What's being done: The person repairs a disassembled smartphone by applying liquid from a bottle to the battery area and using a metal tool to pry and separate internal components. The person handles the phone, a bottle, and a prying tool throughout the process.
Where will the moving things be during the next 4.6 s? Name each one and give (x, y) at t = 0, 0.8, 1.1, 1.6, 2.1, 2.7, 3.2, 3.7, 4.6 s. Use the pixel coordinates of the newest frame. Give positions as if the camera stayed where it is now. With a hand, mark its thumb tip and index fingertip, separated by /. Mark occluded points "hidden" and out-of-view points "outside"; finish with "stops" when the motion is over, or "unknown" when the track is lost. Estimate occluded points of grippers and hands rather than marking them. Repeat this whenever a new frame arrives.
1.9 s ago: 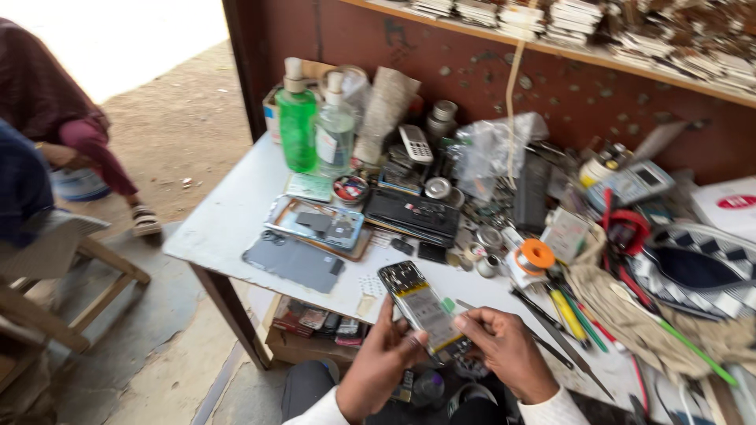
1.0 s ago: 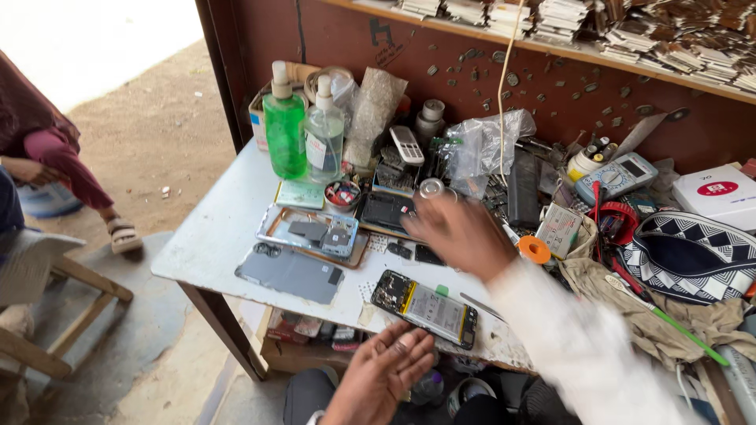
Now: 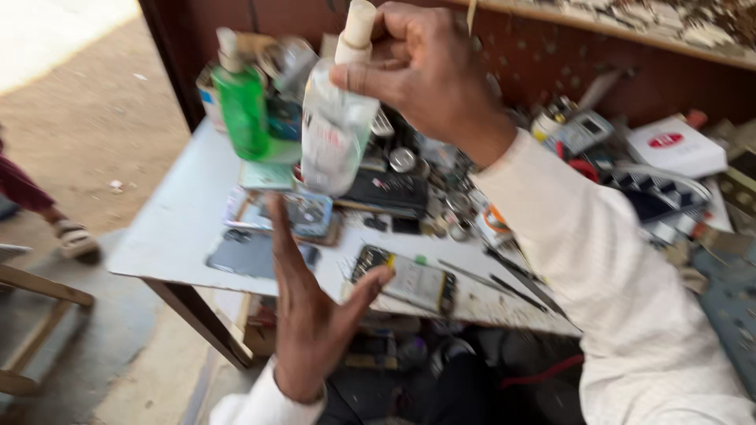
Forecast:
clear spray bottle: (337, 124) (488, 420) (465, 393) (474, 378) (510, 406) outside (448, 411) (445, 409) (449, 404)
small translucent bottle cap: (360, 18) (644, 311) (484, 263) (474, 263) stops
left hand: (383, 279)/(277, 210) outside/(483, 369) outside/(456, 348) (495, 409)/(457, 344) (439, 365)/(449, 308) (404, 296)/(417, 255) (399, 302)/(405, 258) (392, 315)/(403, 257) (416, 268)/(423, 262)
right hand: (331, 77)/(342, 47) (644, 325)/(632, 316) (471, 267)/(471, 246) (512, 368)/(522, 328) (569, 398)/(598, 351) (511, 402)/(523, 351) (467, 381)/(476, 336) (463, 377)/(472, 334) (466, 371)/(478, 325)

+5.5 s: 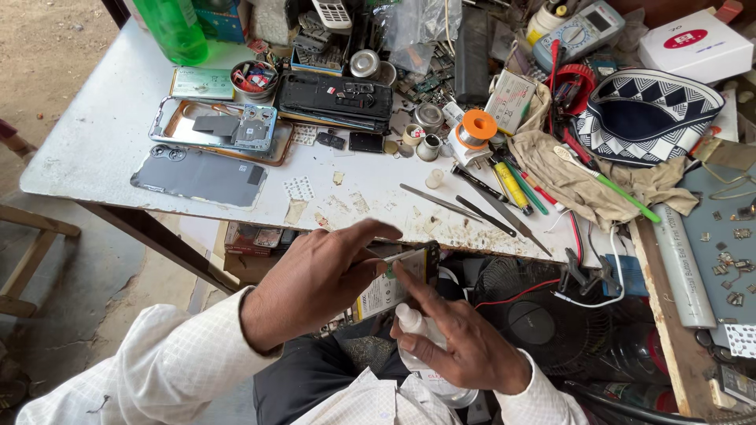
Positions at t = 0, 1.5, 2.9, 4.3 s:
opened smartphone with exposed battery: (378, 289) (394, 358) (396, 317) (414, 325)
clear spray bottle: (432, 360) (490, 370) (481, 334) (439, 313)
left hand: (374, 265)/(392, 236) (415, 332)/(424, 331) (413, 293)/(429, 298) (413, 297)/(425, 299)
right hand: (400, 339)/(400, 261) (515, 341)/(509, 306) (461, 333)/(458, 301) (438, 334)/(414, 302)

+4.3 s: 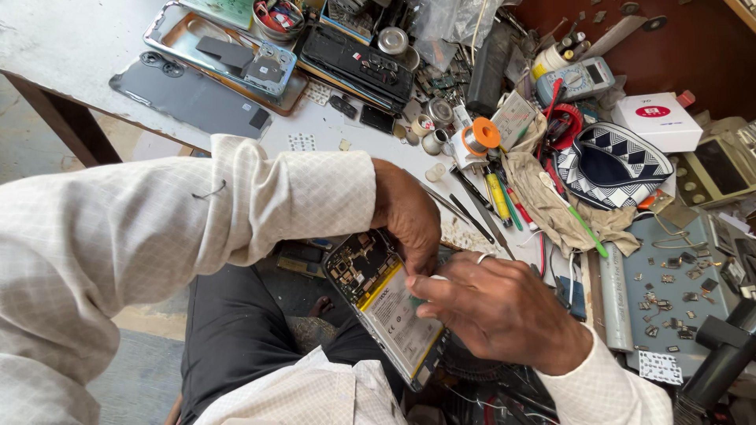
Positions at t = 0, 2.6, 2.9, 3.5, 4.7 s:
opened smartphone with exposed battery: (387, 307) (282, 294) (317, 327) (344, 341) (347, 341)
left hand: (391, 281)/(399, 286) (274, 264)/(288, 265) (321, 300)/(328, 302) (350, 311)/(359, 317) (351, 304)/(360, 310)

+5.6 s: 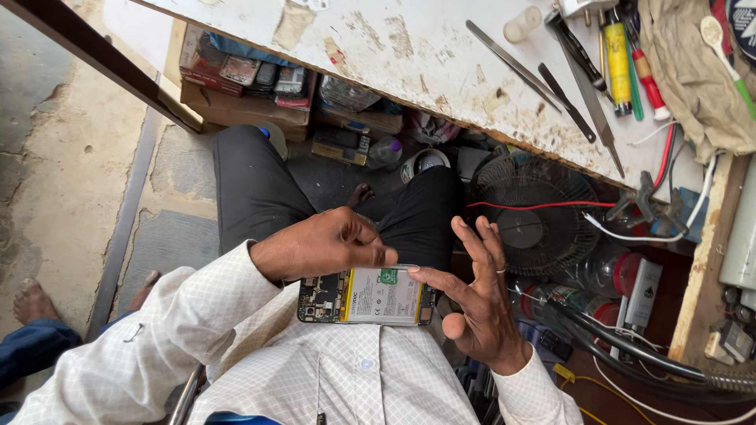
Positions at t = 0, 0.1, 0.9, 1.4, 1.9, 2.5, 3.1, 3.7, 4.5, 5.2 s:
opened smartphone with exposed battery: (367, 295) (366, 298) (363, 299) (357, 301) (359, 304) (359, 307) (359, 305) (362, 305) (371, 223) (376, 228)
flat dark metal pry tool: (566, 102) (566, 102) (566, 102) (486, 201) (419, 283) (413, 285) (387, 277) (414, 281) hidden hidden
left hand: (388, 258)/(382, 268) (383, 267)/(382, 271) (378, 270)/(383, 273) (375, 272)/(382, 276) (378, 275)/(383, 278) (378, 281)/(385, 282) (388, 272)/(389, 279) (390, 273)/(388, 280) (358, 220)/(370, 167) (383, 232)/(368, 165)
right hand: (453, 325)/(415, 275) (458, 326)/(419, 277) (533, 183)/(611, 115) (591, 256)/(591, 247) (436, 292)/(433, 279) (433, 300)/(431, 284) (404, 292)/(401, 274) (415, 278)/(421, 269) (393, 253)/(392, 247) (401, 227)/(408, 246)

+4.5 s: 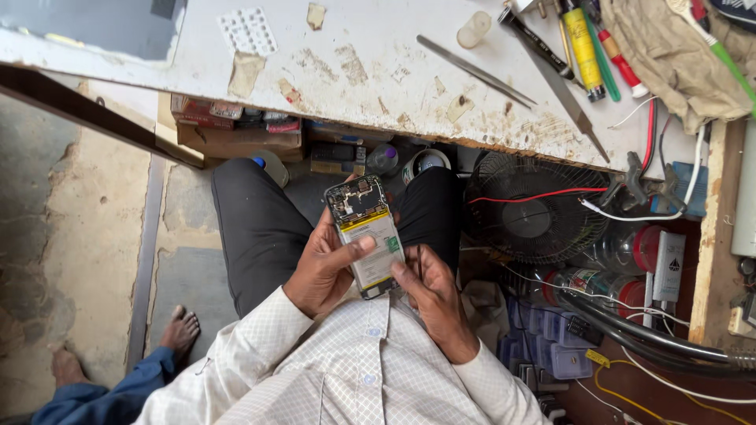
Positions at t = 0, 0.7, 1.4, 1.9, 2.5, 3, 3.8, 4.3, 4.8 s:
opened smartphone with exposed battery: (367, 237) (372, 242) (375, 244) (374, 242) (372, 242) (368, 246) (369, 251) (381, 250) (391, 256)
flat dark metal pry tool: hidden hidden (432, 250) (409, 244) (402, 240) (400, 247) (399, 252) (411, 260) (419, 265)
left hand: (351, 239)/(359, 183) (380, 245)/(357, 180) (375, 237)/(366, 188) (379, 239)/(364, 185) (383, 245)/(360, 188) (376, 241)/(360, 189) (375, 243)/(361, 190) (388, 245)/(367, 194) (400, 249)/(385, 202)
right hand: (395, 264)/(394, 257) (399, 237)/(409, 255) (426, 262)/(423, 242) (412, 257)/(414, 239) (404, 255)/(407, 237) (406, 258)/(403, 248) (406, 268)/(400, 254) (413, 272)/(414, 246) (423, 280)/(423, 250)

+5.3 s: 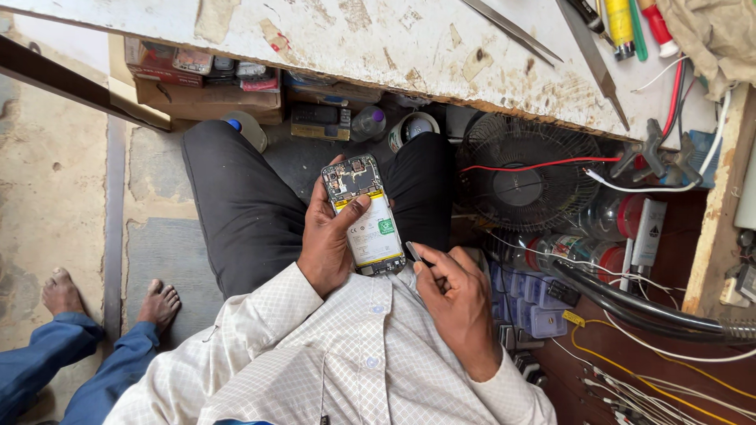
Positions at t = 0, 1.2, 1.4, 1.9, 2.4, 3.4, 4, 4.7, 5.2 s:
opened smartphone with exposed battery: (364, 216) (362, 218) (361, 217) (362, 217) (364, 218) (362, 222) (363, 225) (368, 239) (369, 244)
flat dark metal pry tool: (415, 254) (413, 264) (415, 266) (415, 269) (415, 268) (400, 229) (398, 231) (400, 249) (400, 256)
left hand: (365, 200)/(343, 157) (362, 202)/(332, 159) (361, 201)/(331, 159) (362, 202)/(333, 161) (365, 205)/(335, 161) (367, 212)/(341, 165) (371, 219)/(346, 172) (372, 223)/(362, 179) (372, 227)/(364, 184)
right hand: (417, 269)/(416, 243) (413, 272)/(413, 246) (412, 272)/(412, 247) (411, 271)/(412, 244) (409, 268)/(412, 242) (403, 244)/(404, 218) (399, 245)/(401, 218) (405, 259)/(406, 255) (405, 266)/(406, 262)

